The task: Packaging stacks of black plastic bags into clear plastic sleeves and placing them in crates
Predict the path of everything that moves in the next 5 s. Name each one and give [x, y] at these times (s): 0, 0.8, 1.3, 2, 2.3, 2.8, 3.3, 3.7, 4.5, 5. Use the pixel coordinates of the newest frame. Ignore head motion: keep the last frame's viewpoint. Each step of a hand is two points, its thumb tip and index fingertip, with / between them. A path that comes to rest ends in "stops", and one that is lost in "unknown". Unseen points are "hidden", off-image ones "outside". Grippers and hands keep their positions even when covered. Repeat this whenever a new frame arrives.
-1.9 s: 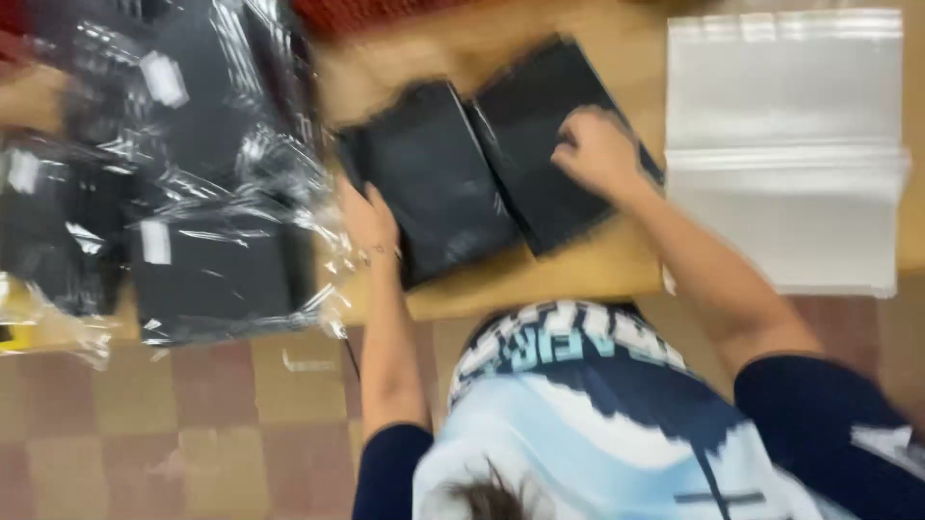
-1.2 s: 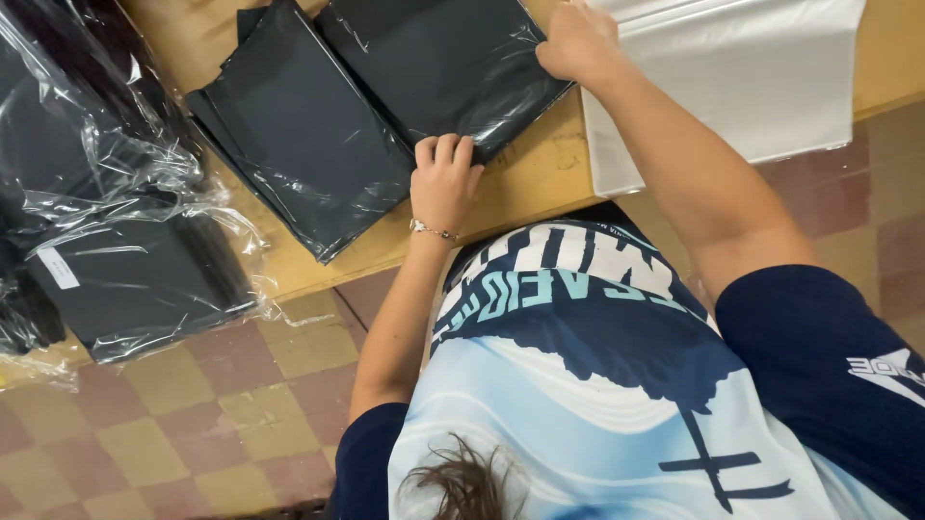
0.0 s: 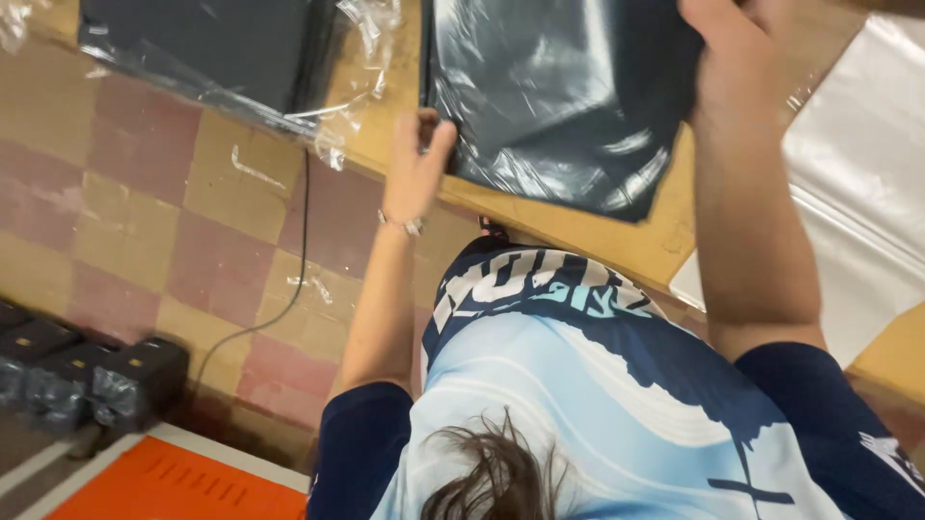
stack of black plastic bags: [556, 94] [512, 75] [513, 84] [513, 89] [504, 70] [499, 45] [518, 114] [530, 120] stops
clear plastic sleeve: [853, 202] [853, 202] [853, 202] [853, 202] [853, 202] [853, 202] [853, 202] [845, 222] [860, 232] [857, 236]
left hand: [455, 128]/[445, 114] [427, 106]/[421, 125] [428, 111]/[422, 127] [434, 65]/[430, 83] [431, 92]/[418, 111] [427, 78]/[411, 67] [460, 158]/[447, 132] [560, 193]/[557, 153] [723, 265]/[720, 258] [738, 270]/[734, 265]
right hand: outside [586, 20]/[600, 1] [585, 99]/[596, 81] [575, 94]/[590, 113] [563, 103]/[575, 106] [554, 90]/[583, 90] [694, 148]/[689, 148] outside outside outside

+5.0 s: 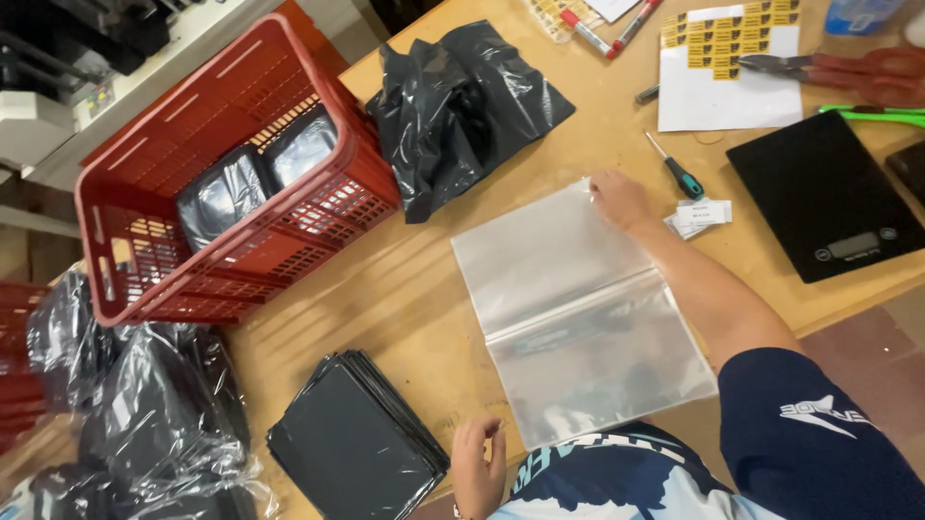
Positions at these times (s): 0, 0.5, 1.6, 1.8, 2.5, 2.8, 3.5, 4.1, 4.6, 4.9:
clear plastic sleeve: [578, 311] [579, 313] [578, 308] [581, 310] [571, 265] [561, 257] [495, 367] outside [314, 389] [314, 388]
left hand: [499, 431]/[501, 426] [496, 436]/[498, 433] [551, 378]/[537, 343] [550, 379]/[539, 347] [557, 371]/[539, 340] [545, 355]/[546, 353] [486, 393]/[428, 372] [156, 496]/[166, 502] [376, 484]/[335, 435] [350, 482]/[343, 460]
right hand: [593, 190]/[594, 189] [590, 185]/[583, 180] [595, 188]/[591, 194] [589, 192]/[591, 194] [618, 199]/[625, 203] [601, 202]/[622, 210] [403, 293]/[393, 279] [382, 465]/[362, 433] [380, 338]/[381, 338] [373, 341]/[375, 348]

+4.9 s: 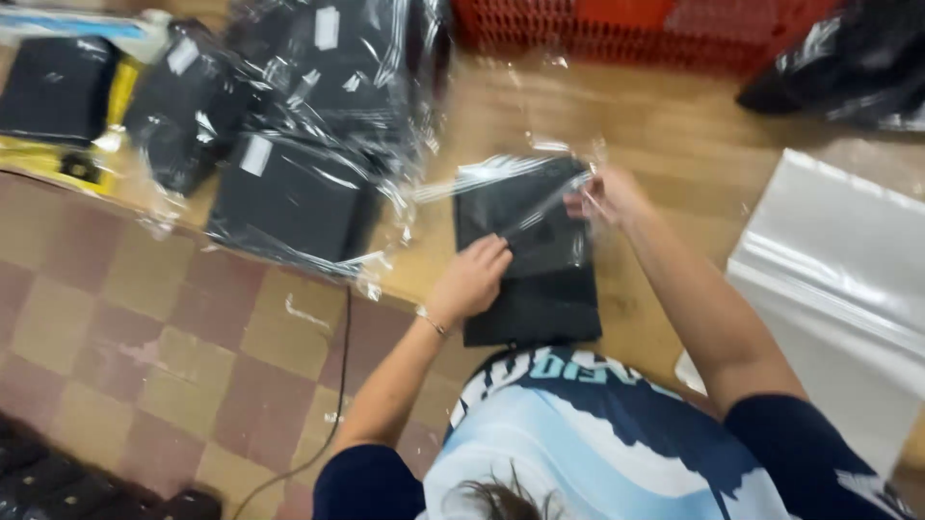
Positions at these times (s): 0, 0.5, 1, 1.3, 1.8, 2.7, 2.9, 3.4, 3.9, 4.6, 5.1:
clear plastic sleeve: [506, 173] [519, 181] [527, 185] [525, 187] [535, 183] [520, 125] [518, 132] [520, 133] [516, 126] [531, 153] [520, 210]
left hand: [499, 280]/[511, 258] [508, 253]/[509, 252] [525, 258]/[515, 260] [520, 257]/[517, 255] [453, 234]/[445, 235] [448, 199]/[453, 194] [453, 205]/[454, 203] [476, 205]/[484, 205] [460, 199]/[462, 208] [465, 217]/[454, 229] [443, 296]/[444, 297]
right hand: [588, 180]/[588, 188] [589, 191]/[612, 174] [548, 242]/[561, 251] [573, 241]/[576, 239] [641, 220]/[652, 228] [587, 180]/[593, 176] [585, 186]/[589, 185] [581, 210]/[578, 214] [594, 184]/[593, 196] [591, 190]/[605, 211] [598, 259]/[602, 252]

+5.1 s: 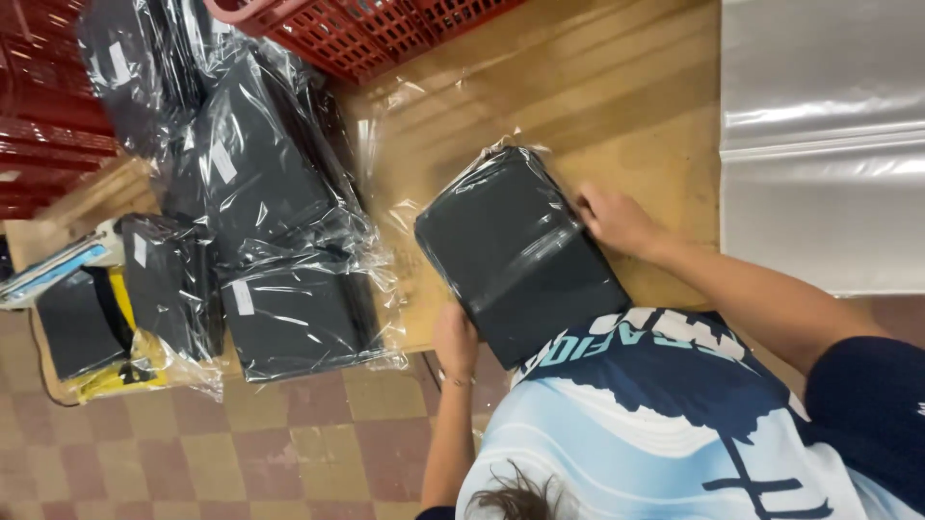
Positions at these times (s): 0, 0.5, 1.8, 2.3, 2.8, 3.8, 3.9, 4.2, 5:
stack of black plastic bags: [520, 256] [509, 274] [541, 166] [541, 166] [541, 166] [553, 178] [564, 190] [505, 235] [196, 35]
clear plastic sleeve: [484, 202] [516, 279] [561, 179] [611, 155] [582, 180] [566, 195] [574, 208] [495, 251] [184, 41]
small white paper label: hidden hidden outside outside [580, 203] [548, 154] [556, 168] [493, 211] outside
left hand: [463, 315]/[464, 317] [396, 324]/[382, 337] [556, 320]/[550, 334] [612, 275]/[609, 280] [629, 280]/[616, 296] [568, 242]/[544, 257] [571, 256]/[557, 256] [461, 303]/[462, 289] [171, 93]/[145, 77]
right hand: [582, 210]/[583, 199] [598, 193]/[594, 179] outside outside [591, 217]/[580, 186] [591, 159]/[606, 148] [609, 172]/[613, 173] [587, 227]/[580, 230] [243, 48]/outside

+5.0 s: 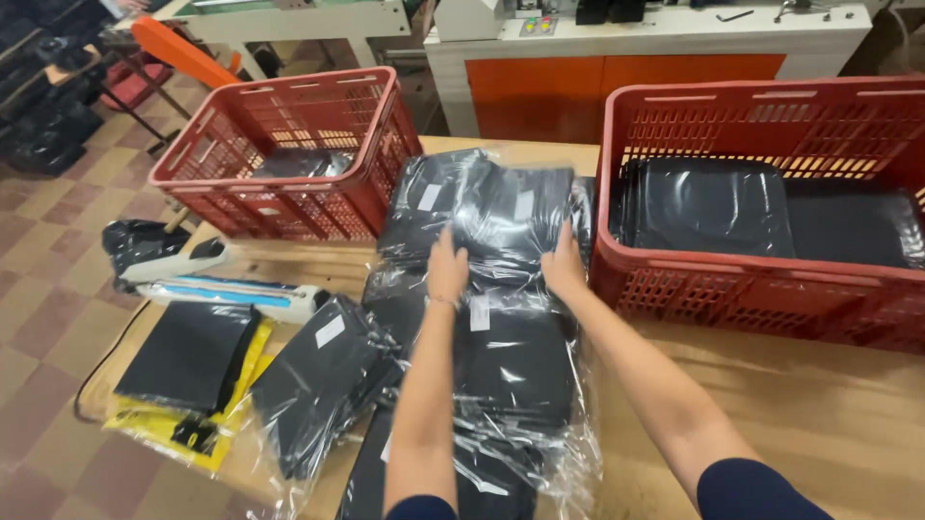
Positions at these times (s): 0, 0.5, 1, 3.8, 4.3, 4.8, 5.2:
stack of black plastic bags: [513, 228] [526, 216] [532, 206] [515, 211] stops
clear plastic sleeve: [513, 231] [526, 220] [532, 210] [515, 211] stops
stack of black plastic bags: [711, 208] [711, 208] [711, 208] [648, 176] [902, 230] [779, 484] [703, 499]
left hand: [461, 250]/[448, 229] [476, 257]/[464, 242] [512, 265]/[529, 251] outside [687, 365]/[796, 372] [657, 424]/[621, 380] [611, 496]/[586, 473]
right hand: [544, 255]/[564, 218] [545, 279]/[555, 248] [542, 301]/[558, 293] [657, 166]/[677, 158] outside outside/[893, 483] outside

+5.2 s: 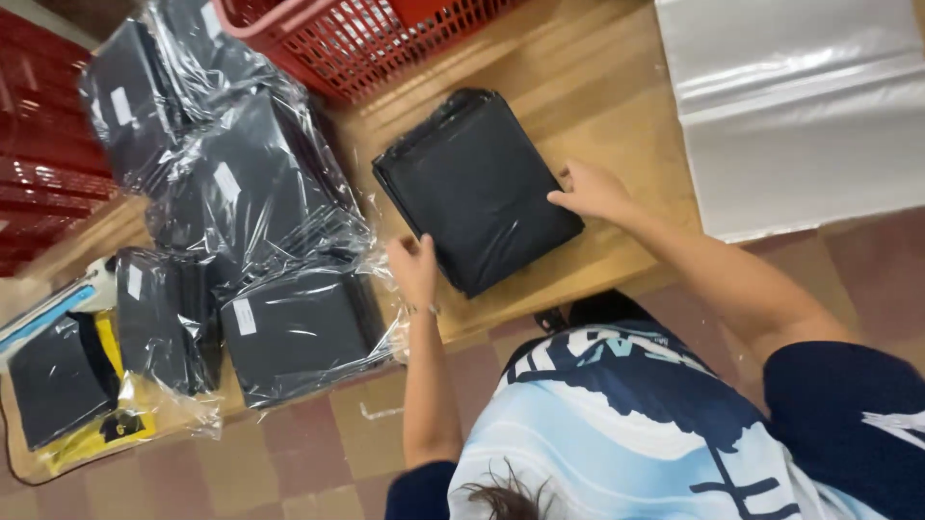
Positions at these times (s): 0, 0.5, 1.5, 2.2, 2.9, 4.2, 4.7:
stack of black plastic bags: [477, 188] [466, 179] [478, 177] [482, 179] [557, 98] [606, 89] [606, 89]
stack of black plastic bags: hidden hidden hidden hidden [453, 192] [466, 172] [465, 183]
left hand: [427, 233]/[408, 231] [431, 258]/[429, 263] [437, 264]/[413, 249] [429, 257]/[436, 272] [516, 181]/[502, 174] [444, 250]/[423, 249] [446, 254]/[428, 253]
right hand: [545, 194]/[559, 173] [516, 188]/[534, 186] [510, 182]/[513, 175] [517, 186]/[551, 178] [600, 115]/[601, 97] [537, 189]/[550, 180] [517, 193]/[534, 187]

